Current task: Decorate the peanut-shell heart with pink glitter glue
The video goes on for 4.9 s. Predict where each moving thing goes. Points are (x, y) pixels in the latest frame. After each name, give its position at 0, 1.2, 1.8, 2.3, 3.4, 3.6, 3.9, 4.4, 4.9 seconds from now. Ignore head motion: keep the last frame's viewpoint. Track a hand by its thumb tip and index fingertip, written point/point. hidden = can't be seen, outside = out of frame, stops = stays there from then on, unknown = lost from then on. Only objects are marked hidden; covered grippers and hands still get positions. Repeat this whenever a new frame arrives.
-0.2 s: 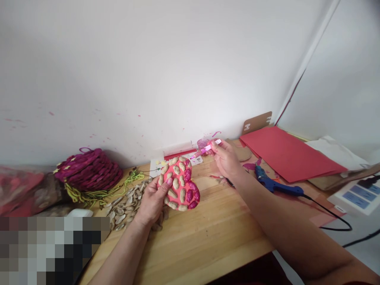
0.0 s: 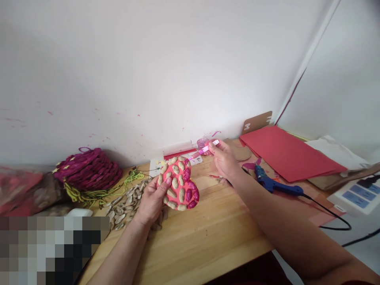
pink and white brush pen: (205, 150) (208, 149) (193, 165) (191, 169) (192, 166) (193, 164) (196, 160) (201, 154) (202, 153)
right hand: (209, 141)/(210, 147) (208, 144)/(206, 147) (191, 166)/(189, 168) (189, 170)/(188, 173) (191, 166)/(191, 168) (194, 161)/(193, 163) (197, 156)/(197, 158) (202, 149)/(203, 151) (203, 148)/(203, 150)

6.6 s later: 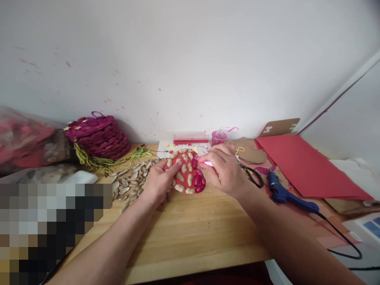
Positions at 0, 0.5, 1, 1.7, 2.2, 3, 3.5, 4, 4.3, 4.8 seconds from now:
pink and white brush pen: (205, 162) (208, 157) (208, 158) (217, 150) (211, 154) (218, 149) (221, 145) (222, 145) (223, 145) (227, 142)
right hand: (203, 162)/(201, 165) (207, 158)/(205, 160) (207, 158)/(205, 162) (219, 147)/(217, 148) (212, 154)/(210, 155) (220, 147)/(218, 148) (225, 141)/(222, 142) (229, 138)/(226, 142) (229, 138)/(226, 142) (234, 134)/(231, 139)

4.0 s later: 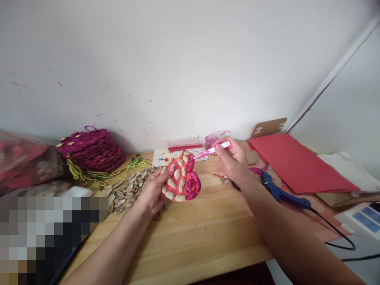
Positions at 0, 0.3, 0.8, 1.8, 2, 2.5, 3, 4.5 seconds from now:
red peanut-shell craft piece: (181, 177) (182, 177) (182, 178) (182, 179) (182, 180) (183, 180) (182, 182) (180, 193)
pink and white brush pen: (212, 150) (213, 150) (216, 147) (218, 147) (218, 149) (220, 146) (220, 146) (220, 150)
left hand: (178, 169)/(175, 173) (178, 169)/(174, 174) (178, 170)/(176, 172) (177, 171)/(177, 169) (178, 172)/(176, 171) (178, 174)/(176, 171) (178, 176)/(176, 173) (180, 181)/(179, 178)
right hand: (216, 143)/(215, 147) (217, 143)/(216, 146) (221, 139)/(220, 144) (224, 140)/(221, 144) (225, 139)/(221, 145) (225, 138)/(222, 143) (227, 137)/(224, 143) (226, 140)/(223, 146)

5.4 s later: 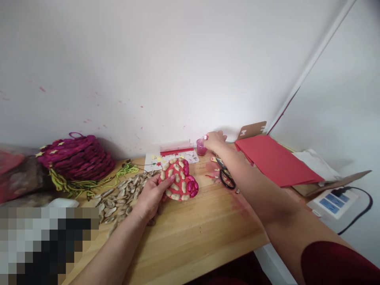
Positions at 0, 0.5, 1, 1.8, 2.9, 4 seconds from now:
pink and white brush pen: (205, 139) (204, 137) (202, 153) (199, 160) (201, 157) (202, 155)
right hand: (201, 140)/(204, 142) (201, 138)/(203, 140) (205, 147)/(204, 149) (199, 158)/(196, 160) (204, 151)/(201, 155) (205, 151)/(202, 153)

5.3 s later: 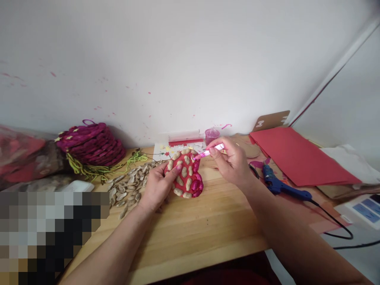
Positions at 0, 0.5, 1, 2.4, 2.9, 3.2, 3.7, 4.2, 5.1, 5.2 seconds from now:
pink and white brush pen: (209, 152) (207, 155) (209, 152) (202, 157) (200, 160) stops
left hand: (185, 166)/(181, 170) (185, 167)/(180, 174) (185, 167)/(180, 174) (182, 166)/(180, 173) (182, 167)/(179, 176) (181, 168)/(175, 179) (181, 167)/(176, 179) (181, 167)/(176, 178) stops
right hand: (210, 147)/(208, 151) (208, 152)/(205, 154) (209, 149)/(208, 151) (202, 157)/(200, 159) (198, 159)/(196, 162) stops

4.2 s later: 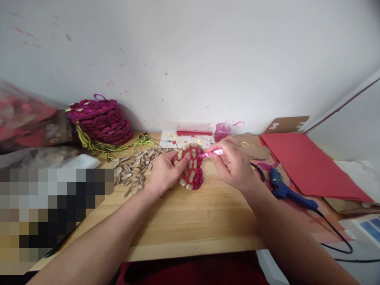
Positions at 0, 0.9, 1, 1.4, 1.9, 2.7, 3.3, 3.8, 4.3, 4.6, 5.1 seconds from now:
pink and white brush pen: (211, 154) (213, 152) (211, 153) (215, 149) (220, 145) (222, 144) (224, 144) (228, 143) (230, 140) (229, 140) (222, 143)
left hand: (190, 157)/(183, 167) (191, 155)/(186, 164) (191, 156)/(185, 165) (190, 153)/(187, 160) (192, 154)/(187, 158) (194, 154)/(188, 159) (195, 157)/(188, 162) (196, 158)/(188, 164) (197, 158)/(189, 164) (198, 160)/(190, 163) (191, 160)/(184, 164)
right hand: (210, 152)/(209, 155) (213, 151)/(210, 153) (211, 151)/(209, 154) (217, 146)/(215, 149) (224, 141)/(221, 143) (228, 138)/(223, 141) (230, 135)/(226, 140) (235, 133)/(230, 139) (238, 132)/(232, 138) (236, 133)/(231, 137) (227, 141)/(223, 143)

